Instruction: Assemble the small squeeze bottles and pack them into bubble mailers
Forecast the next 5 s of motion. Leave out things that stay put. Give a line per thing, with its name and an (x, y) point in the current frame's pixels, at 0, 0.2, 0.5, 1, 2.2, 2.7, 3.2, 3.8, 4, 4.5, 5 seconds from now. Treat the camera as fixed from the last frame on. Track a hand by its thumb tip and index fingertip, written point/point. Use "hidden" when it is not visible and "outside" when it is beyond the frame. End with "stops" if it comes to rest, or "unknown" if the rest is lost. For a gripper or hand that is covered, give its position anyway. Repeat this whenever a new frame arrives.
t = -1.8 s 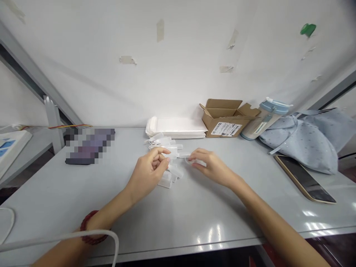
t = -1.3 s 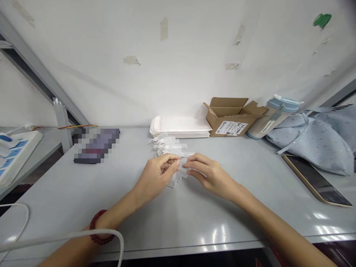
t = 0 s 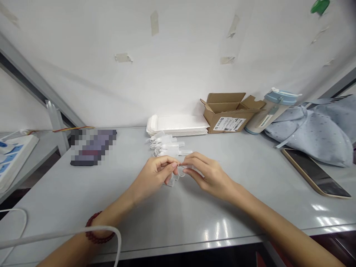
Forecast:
small translucent squeeze bottle with loop: (183, 167) (183, 167) (183, 168) (185, 167) (184, 161) (186, 159) (179, 163) (170, 163) stops
left hand: (178, 163)/(179, 173) (178, 165)/(181, 171) (177, 167)/(180, 173) (178, 166)/(178, 172) (173, 160)/(171, 169) (179, 164)/(177, 171) (168, 160)/(165, 168) (160, 158)/(159, 165) (160, 156)/(158, 163) (158, 150)/(153, 160) (159, 143)/(157, 154)
right hand: (188, 170)/(181, 169) (187, 170)/(181, 168) (187, 171)/(180, 170) (185, 173)/(179, 165) (189, 167)/(184, 161) (190, 166)/(185, 157) (186, 167)/(182, 160) (197, 148)/(195, 148) (195, 138)/(193, 138) (193, 126)/(192, 129) (192, 123)/(190, 126)

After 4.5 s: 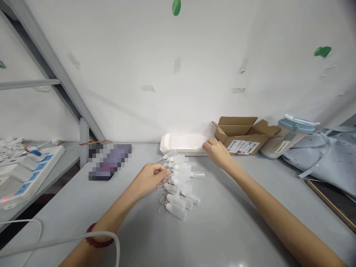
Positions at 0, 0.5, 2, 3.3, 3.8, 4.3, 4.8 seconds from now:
white bubble mailer: (186, 140) (187, 139) (218, 180) (226, 174) (225, 174) (225, 176) (225, 181)
small translucent squeeze bottle with loop: hidden hidden hidden (169, 157) (164, 147) (179, 161) (186, 175)
left hand: (172, 171)/(167, 181) (175, 165)/(171, 175) (177, 170)/(174, 183) (162, 167)/(161, 168) (158, 156)/(158, 158) (172, 166)/(170, 170) (180, 176)/(183, 180)
right hand: (205, 148)/(203, 150) (205, 145)/(202, 148) (209, 185)/(207, 163) (218, 173)/(212, 162) (216, 176)/(209, 164) (215, 178)/(207, 165) (215, 181)/(205, 170)

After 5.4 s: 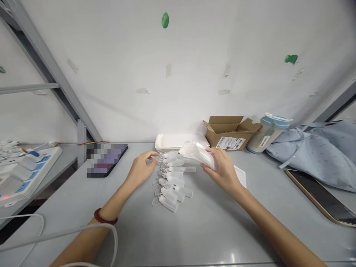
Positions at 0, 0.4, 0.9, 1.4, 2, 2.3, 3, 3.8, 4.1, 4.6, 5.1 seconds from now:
white bubble mailer: (212, 162) (213, 165) (211, 167) (212, 169) (212, 164) (214, 162) (216, 166) (207, 176) (204, 175) (202, 175) (207, 173)
small translucent squeeze bottle with loop: (170, 156) (171, 157) (169, 156) (177, 162) hidden hidden hidden hidden hidden hidden hidden
left hand: (157, 159)/(159, 156) (161, 163)/(164, 159) (160, 158)/(162, 158) (169, 162)/(170, 163) (161, 159)/(164, 158) (163, 164)/(165, 165) (158, 157)/(159, 159) (179, 173)/(187, 175) (180, 179)/(191, 179) (179, 176)/(184, 175) (180, 170)/(177, 168)
right hand: (204, 163)/(205, 152) (202, 167)/(201, 155) (204, 168)/(200, 157) (203, 170)/(198, 158) (204, 166)/(203, 154) (205, 164)/(204, 152) (208, 167)/(202, 155) (199, 177)/(190, 168) (200, 177)/(191, 168) (198, 177)/(188, 162) (199, 174)/(190, 162)

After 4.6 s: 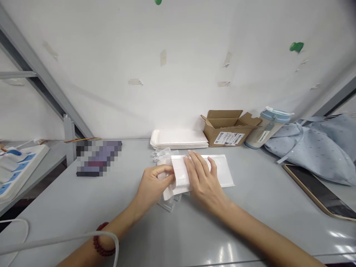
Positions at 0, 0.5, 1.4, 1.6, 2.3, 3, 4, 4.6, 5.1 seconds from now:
white bubble mailer: hidden hidden hidden hidden (251, 165) (257, 164) (243, 154) stops
left hand: (176, 174)/(181, 173) (176, 168)/(173, 165) (181, 175)/(190, 170) (184, 168)/(192, 169) (208, 150)/(206, 151) unknown
right hand: (196, 174)/(186, 159) (197, 171)/(187, 159) (200, 172)/(192, 174) (200, 169)/(196, 176) (209, 161)/(211, 153) (209, 166)/(204, 156) (214, 164)/(203, 154) stops

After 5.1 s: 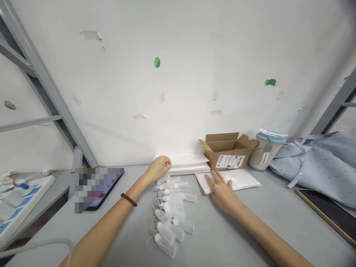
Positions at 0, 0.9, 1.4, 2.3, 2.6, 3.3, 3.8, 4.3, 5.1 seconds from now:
white bubble mailer: (183, 159) (201, 186) (207, 195) (217, 193) (218, 191) (219, 193) (219, 195) (219, 196) (216, 199)
small translucent squeeze bottle with loop: hidden hidden hidden (162, 180) (162, 180) (165, 183) (165, 182) (172, 184) hidden
left hand: (169, 164)/(171, 167) (166, 184)/(167, 175) (179, 196)/(180, 198) (166, 185)/(165, 192) (159, 184)/(159, 186) (163, 189)/(161, 186) (158, 183)/(158, 180) (163, 183)/(165, 182) (156, 181)/(159, 180)
right hand: (220, 190)/(207, 176) (206, 191)/(201, 195) (205, 203)/(189, 184) (205, 195)/(197, 180) (205, 193)/(199, 178) (203, 195)/(198, 180) (203, 196)/(197, 181) (203, 199)/(197, 182) (202, 200)/(194, 185)

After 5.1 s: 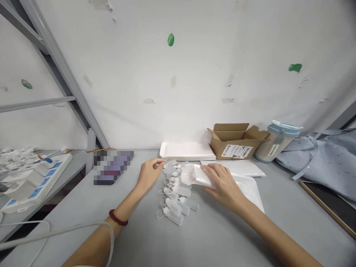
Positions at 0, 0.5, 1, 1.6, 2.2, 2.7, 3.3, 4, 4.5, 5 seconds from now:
white bubble mailer: (222, 183) (224, 179) (224, 183) (224, 181) (226, 179) (224, 181) (225, 187) (220, 188) (216, 190) (208, 192)
small translucent squeeze bottle with loop: (170, 164) (171, 159) (185, 172) hidden hidden hidden hidden hidden hidden hidden
small translucent squeeze bottle with loop: hidden hidden hidden (180, 172) (181, 173) (184, 168) (193, 181) hidden hidden hidden
left hand: (165, 164)/(167, 163) (164, 161)/(165, 163) (177, 173)/(181, 177) (174, 172)/(180, 175) (175, 176)/(173, 180) (176, 167)/(174, 170) (187, 178)/(188, 183) (181, 176)/(184, 173) (189, 188)/(189, 187) (192, 191)/(181, 192)
right hand: (208, 183)/(201, 170) (208, 179)/(205, 166) (209, 184)/(202, 171) (211, 179)/(205, 166) (211, 178)/(206, 166) (209, 181)/(204, 168) (206, 187)/(200, 172) (208, 189)/(199, 174) (207, 195)/(197, 179) (203, 201)/(191, 184)

